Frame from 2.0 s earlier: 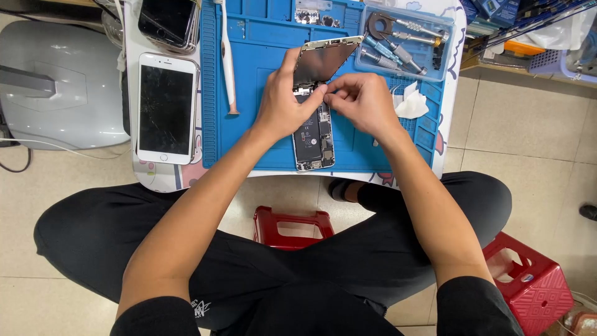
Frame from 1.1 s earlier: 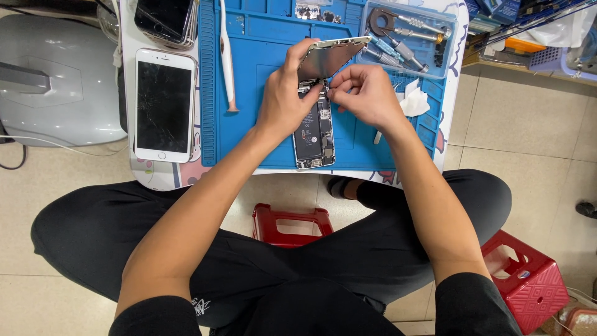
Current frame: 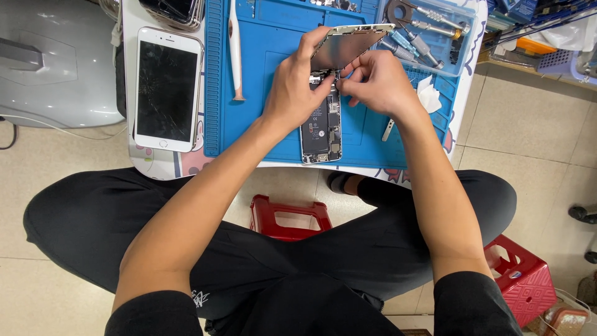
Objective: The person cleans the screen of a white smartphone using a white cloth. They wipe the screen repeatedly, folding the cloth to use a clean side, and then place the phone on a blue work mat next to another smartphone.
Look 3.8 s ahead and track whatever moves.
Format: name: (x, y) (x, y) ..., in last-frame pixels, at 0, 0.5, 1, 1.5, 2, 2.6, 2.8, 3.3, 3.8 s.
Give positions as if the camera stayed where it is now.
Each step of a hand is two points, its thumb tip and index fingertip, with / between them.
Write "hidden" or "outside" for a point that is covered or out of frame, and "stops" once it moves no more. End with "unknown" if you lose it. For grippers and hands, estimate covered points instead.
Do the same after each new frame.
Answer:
right hand: (347, 87)/(346, 82) (346, 85)/(347, 86) (347, 86)/(350, 94) (348, 87)/(350, 98) (347, 83)/(343, 81) (348, 85)/(345, 80) (350, 87)/(345, 81) (341, 84)/(350, 83) (346, 84)/(352, 81)

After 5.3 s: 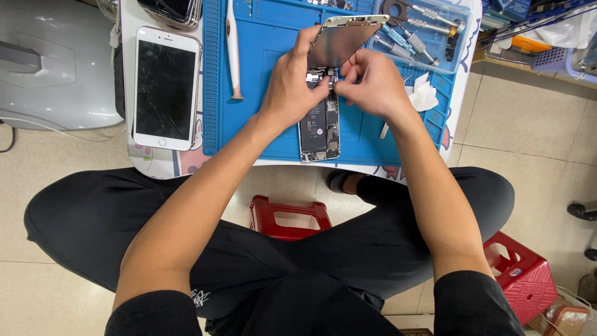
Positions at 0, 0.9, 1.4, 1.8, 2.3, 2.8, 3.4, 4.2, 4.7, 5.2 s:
left hand: (328, 79)/(322, 30) (334, 73)/(322, 29) (333, 73)/(322, 30) (329, 75)/(322, 31) (330, 75)/(324, 32) (326, 75)/(323, 30) (318, 73)/(328, 47) (306, 88)/(326, 68) (290, 93)/(311, 82) (300, 86)/(319, 70)
right hand: (346, 87)/(344, 79) (338, 81)/(345, 77) (341, 81)/(344, 79) (345, 83)/(347, 80) (344, 85)/(348, 84) (341, 80)/(351, 80) (402, 49)/(400, 30) (372, 104)/(363, 103) (357, 144)/(349, 144) (342, 150)/(339, 151)

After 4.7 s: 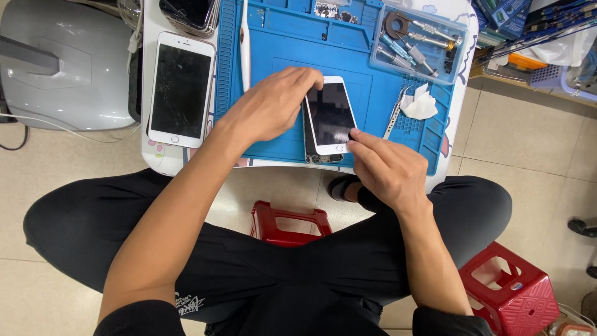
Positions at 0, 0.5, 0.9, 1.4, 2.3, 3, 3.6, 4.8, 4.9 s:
white smartphone: (329, 117) (326, 119) (324, 119) (324, 117) (327, 117) (329, 116) (328, 115) (359, 105) (359, 110)
left hand: (295, 99)/(316, 90) (305, 93)/(324, 79) (308, 95)/(322, 84) (311, 95)/(319, 87) (299, 109)/(313, 94) (302, 113)/(313, 94) (301, 105)/(316, 89) (329, 96)/(330, 91) (336, 104)/(335, 103)
right hand: (358, 149)/(351, 148) (343, 155)/(341, 156) (342, 155)/(338, 158) (344, 152)/(340, 157) (312, 158)/(337, 131) (320, 157)/(337, 132) (317, 151)/(335, 129) (367, 126)/(378, 110) (368, 119)/(374, 111)

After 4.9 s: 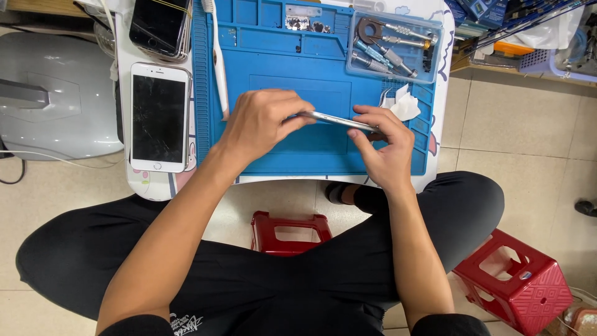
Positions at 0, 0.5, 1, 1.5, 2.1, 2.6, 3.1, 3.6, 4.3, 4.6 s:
white smartphone: (338, 120) (329, 133) (334, 135) (327, 128) (342, 134) (341, 132) (342, 135) (345, 140) (344, 141) (337, 133)
left hand: (313, 117)/(312, 117) (314, 128)/(313, 131) (330, 140)/(331, 141) (312, 127)/(317, 126) (334, 134)/(334, 136) (335, 133)/(331, 135) (329, 130)/(333, 130) (337, 140)/(336, 134) (344, 149)/(346, 151) (326, 132)/(330, 133)
right hand: (348, 128)/(353, 119) (338, 136)/(338, 134) (336, 140)/(338, 140) (341, 134)/(341, 135) (345, 134)/(344, 134) (346, 135)/(346, 136) (350, 138)/(353, 137) (354, 143)/(361, 139) (345, 146)/(344, 144) (355, 134)/(357, 131)

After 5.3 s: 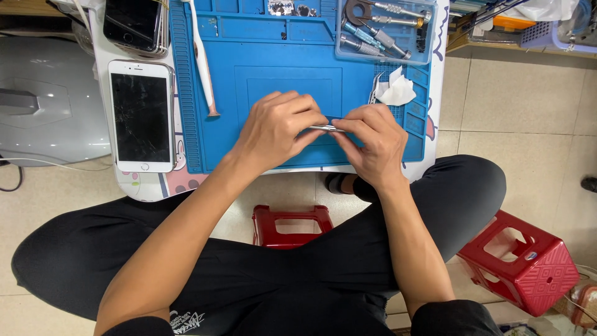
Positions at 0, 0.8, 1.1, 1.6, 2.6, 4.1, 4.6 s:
white smartphone: (326, 127) (331, 125) (328, 125) (329, 124) (292, 104) (289, 108) (287, 108)
white cloth: (396, 89) (396, 89) (396, 89) (396, 89) (409, 94) (352, 93) (317, 104)
left hand: (321, 128)/(321, 126) (323, 126)/(324, 120) (322, 126)/(321, 125) (321, 124)/(320, 124) (284, 130)/(293, 108) (277, 132)/(276, 95) (277, 133)/(277, 90)
right hand: (333, 126)/(333, 124) (351, 126)/(354, 129) (347, 128)/(351, 130) (345, 128)/(349, 126) (411, 88)/(411, 100) (350, 115)/(344, 97) (283, 143)/(301, 93)

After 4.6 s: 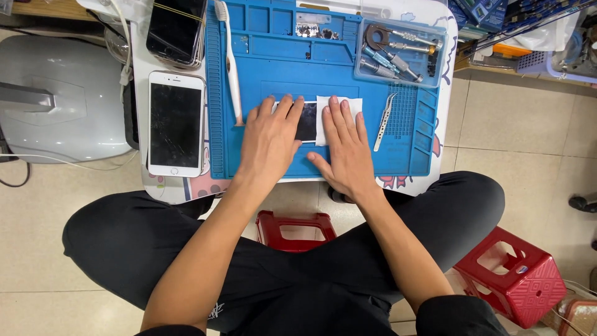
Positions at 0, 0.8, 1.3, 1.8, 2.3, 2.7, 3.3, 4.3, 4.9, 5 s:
white cloth: (338, 119) (349, 130) (348, 114) (346, 132) (347, 118) (346, 122) (345, 123) (347, 121) (336, 131) (344, 128)
left hand: (296, 144)/(300, 104) (294, 145)/(292, 108) (289, 146)/(291, 109) (289, 145)/(287, 105) (289, 145)/(288, 107) (289, 145)/(291, 109) (288, 145)/(292, 107) (284, 145)/(290, 98) stops
right hand: (303, 154)/(321, 108) (316, 161)/(332, 119) (319, 134)/(331, 102) (318, 157)/(327, 125) (317, 137)/(331, 105) (317, 142)/(332, 110) (318, 143)/(335, 109) (317, 144)/(338, 107) (306, 161)/(320, 125) (319, 151)/(334, 116)

